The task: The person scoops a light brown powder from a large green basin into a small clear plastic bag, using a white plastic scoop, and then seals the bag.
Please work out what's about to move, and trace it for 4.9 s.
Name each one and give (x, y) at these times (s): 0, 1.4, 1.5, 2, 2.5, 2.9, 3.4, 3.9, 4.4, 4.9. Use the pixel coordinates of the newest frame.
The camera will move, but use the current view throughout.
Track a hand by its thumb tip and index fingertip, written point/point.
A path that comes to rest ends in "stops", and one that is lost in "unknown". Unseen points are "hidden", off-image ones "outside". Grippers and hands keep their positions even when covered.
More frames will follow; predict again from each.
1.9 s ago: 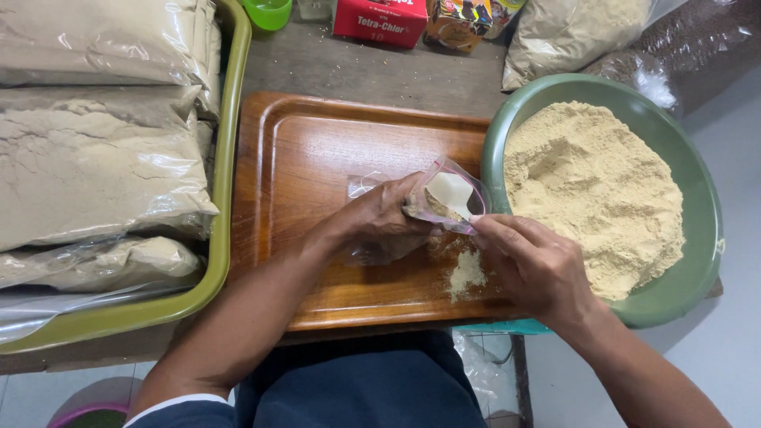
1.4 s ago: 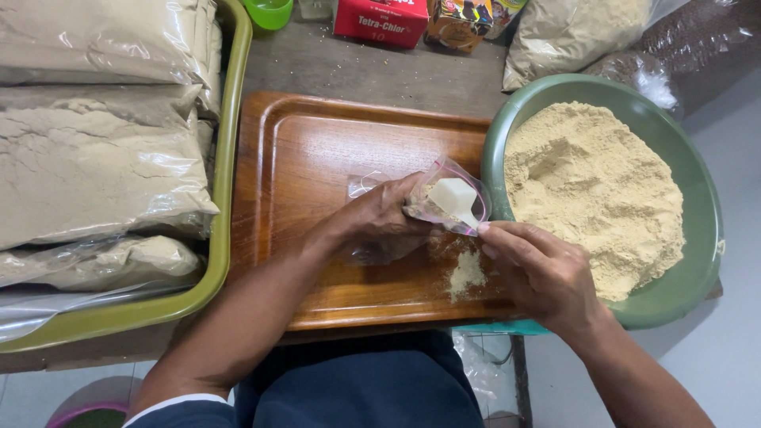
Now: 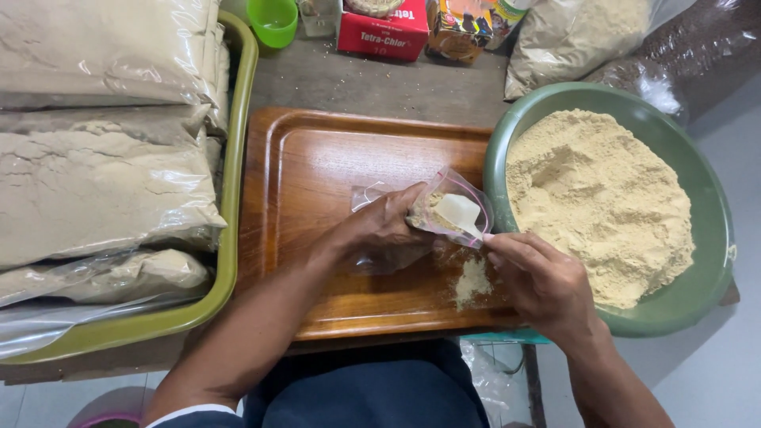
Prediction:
white plastic scoop: (460, 214) (670, 160) (690, 170) (636, 215) (652, 160) (640, 143) (575, 139) (597, 117) (530, 175) (596, 122)
right hand: (489, 255)/(479, 245) (697, 177)/(690, 164) (718, 187)/(709, 173) (637, 228)/(635, 222) (663, 172)/(656, 166) (659, 152)/(653, 148) (591, 139)/(586, 135) (620, 104)/(611, 117) (554, 181)/(542, 177) (608, 116)/(605, 121)

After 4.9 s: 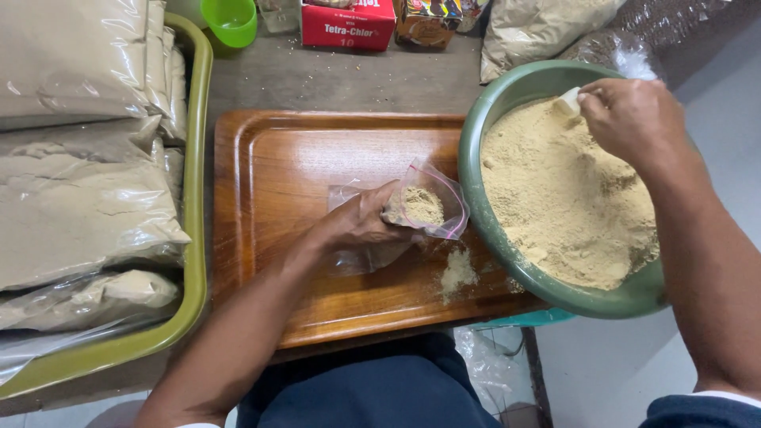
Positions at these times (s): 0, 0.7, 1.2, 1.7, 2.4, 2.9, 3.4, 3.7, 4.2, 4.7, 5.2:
white plastic scoop: (572, 101) (523, 177) (501, 170) (566, 180) (530, 213) (540, 200) (547, 179) (485, 184) (445, 199) (438, 196) (450, 196)
left hand: (413, 241)/(424, 192) (415, 240)/(425, 192) (414, 242)/(426, 193) (417, 242)/(427, 194) (419, 242)/(429, 198) (417, 243)/(429, 195) (418, 242)/(428, 197) (416, 240)/(429, 194) (422, 243)/(429, 191) stops
right hand: (583, 94)/(581, 100) (563, 201)/(541, 188) (535, 200)/(513, 182) (606, 198)/(595, 184) (567, 215)/(550, 215) (597, 191)/(578, 194) (611, 173)/(586, 173) (544, 169)/(521, 172) (494, 199)/(475, 190) (480, 229)/(463, 217) (491, 239)/(475, 226)

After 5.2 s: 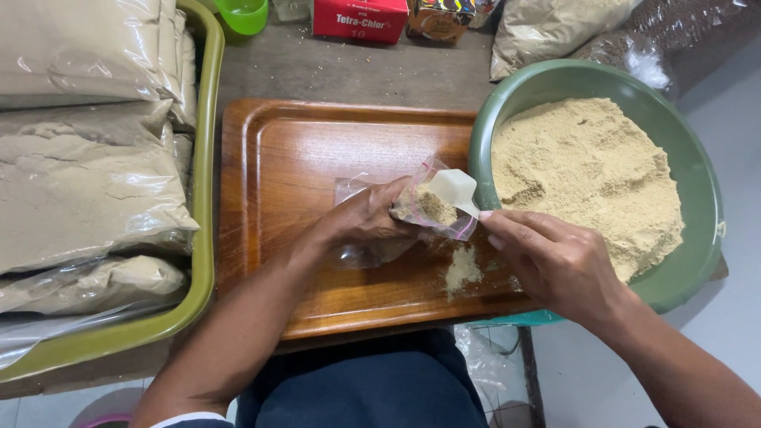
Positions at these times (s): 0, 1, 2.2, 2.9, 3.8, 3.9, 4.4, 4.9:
white plastic scoop: (457, 191) (523, 186) (491, 187) (542, 180) (536, 223) stops
small clear zip bag: (419, 209) (420, 209) (419, 209) (417, 208) (401, 169) (398, 163) (385, 185) (383, 193)
left hand: (431, 241)/(435, 189) (420, 241)/(432, 194) (420, 240)/(434, 184) (418, 235)/(433, 186) (417, 201)/(405, 141) (418, 196)/(398, 140) (379, 153)/(396, 138) (379, 133)/(393, 152)
right hand: (497, 236)/(482, 223) (553, 205)/(544, 192) (556, 185)/(532, 182) (585, 213)/(576, 199) (400, 183)/(434, 142) (400, 165)/(422, 133) (433, 145)/(414, 135) (442, 156)/(415, 145)

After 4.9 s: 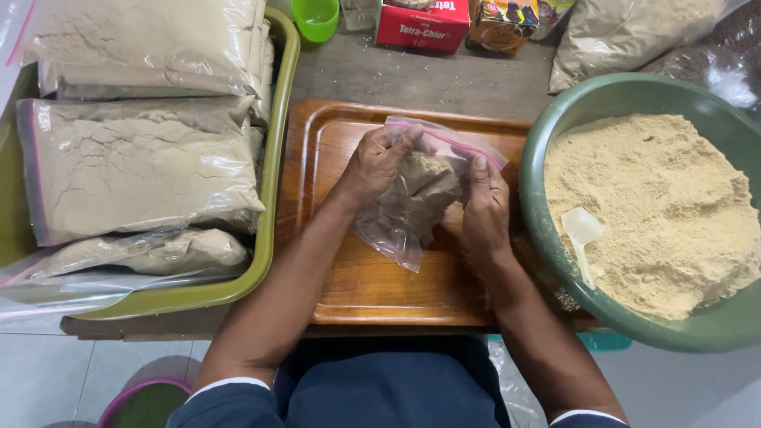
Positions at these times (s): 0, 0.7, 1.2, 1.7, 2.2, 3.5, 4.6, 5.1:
small clear zip bag: (422, 188) (421, 186) (423, 180) (425, 176) (423, 172) (415, 176) (413, 202) (406, 204)
left hand: (423, 128)/(435, 148) (419, 126)/(428, 133) (414, 120)/(428, 139) (420, 126)/(422, 158) (415, 144)/(409, 149) (393, 229)/(387, 192) (397, 228)/(380, 183) (400, 239)/(383, 189)
right hand: (484, 154)/(457, 143) (475, 157)/(455, 146) (480, 154)/(459, 147) (459, 159)/(447, 149) (467, 164)/(462, 143) (456, 177)/(451, 181) (455, 224)/(445, 211) (459, 227)/(447, 226)

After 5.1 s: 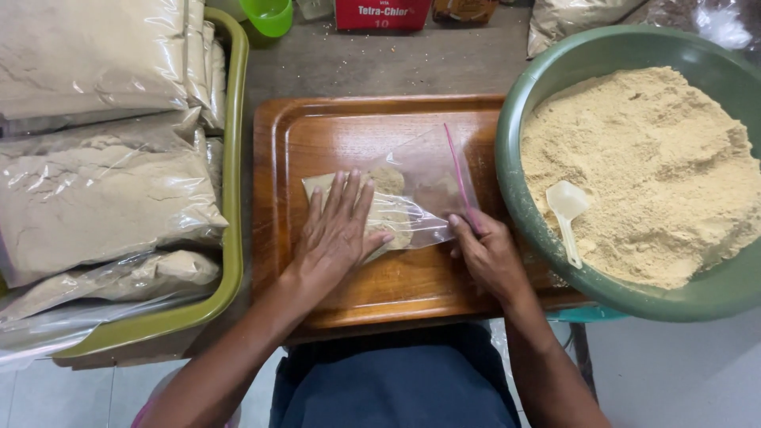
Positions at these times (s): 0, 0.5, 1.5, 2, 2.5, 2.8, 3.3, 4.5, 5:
small clear zip bag: (395, 200) (381, 218) (369, 212) (373, 213) (380, 216) (374, 215) (380, 218) (404, 213) (406, 212)
left hand: (393, 237)/(370, 186) (388, 238)/(365, 184) (419, 215)/(407, 229) (428, 212)/(424, 235) (409, 208)/(405, 217) (410, 209)/(405, 202) (400, 212)/(398, 198) (444, 268)/(446, 144) (450, 238)/(436, 144)
right hand: (452, 218)/(440, 217) (432, 257)/(432, 277) (427, 260)/(420, 253) (418, 236)/(428, 212) (450, 210)/(446, 205) (407, 244)/(401, 225) (414, 237)/(434, 229) (446, 236)/(451, 215) (446, 228)/(453, 204)

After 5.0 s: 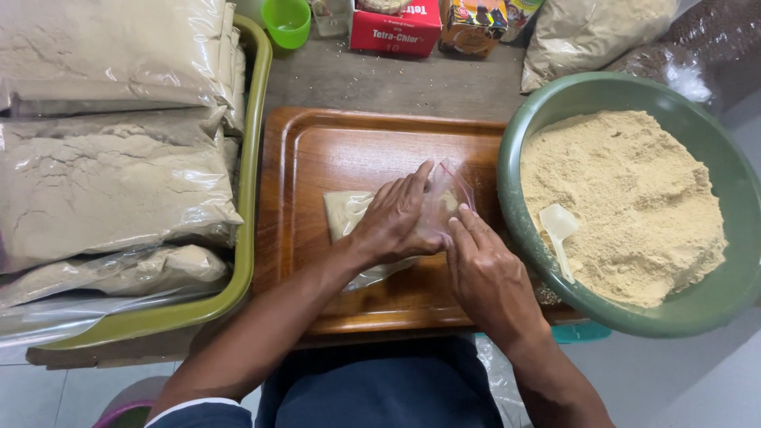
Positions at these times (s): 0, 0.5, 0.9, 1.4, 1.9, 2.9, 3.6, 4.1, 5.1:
white plastic scoop: (558, 228) (558, 228) (558, 228) (558, 228) (558, 228) (573, 226) (578, 232) (593, 213) (577, 216)
small clear zip bag: (402, 224) (404, 224) (415, 229) (419, 229) (436, 229) stops
left hand: (441, 251)/(433, 162) (438, 251)/(437, 183) (452, 255)/(447, 190) (451, 250)/(447, 195) (456, 243)/(456, 194) (458, 250)/(454, 201) (462, 253)/(465, 188) (461, 252)/(463, 191) (457, 254)/(457, 200)
right hand: (441, 240)/(448, 218) (447, 233)/(458, 206) (465, 197)/(446, 177) (460, 183)/(463, 176) (582, 276)/(561, 256) (593, 235)/(588, 224) (607, 223)/(591, 231) (637, 208)/(621, 211) (629, 206)/(613, 210)

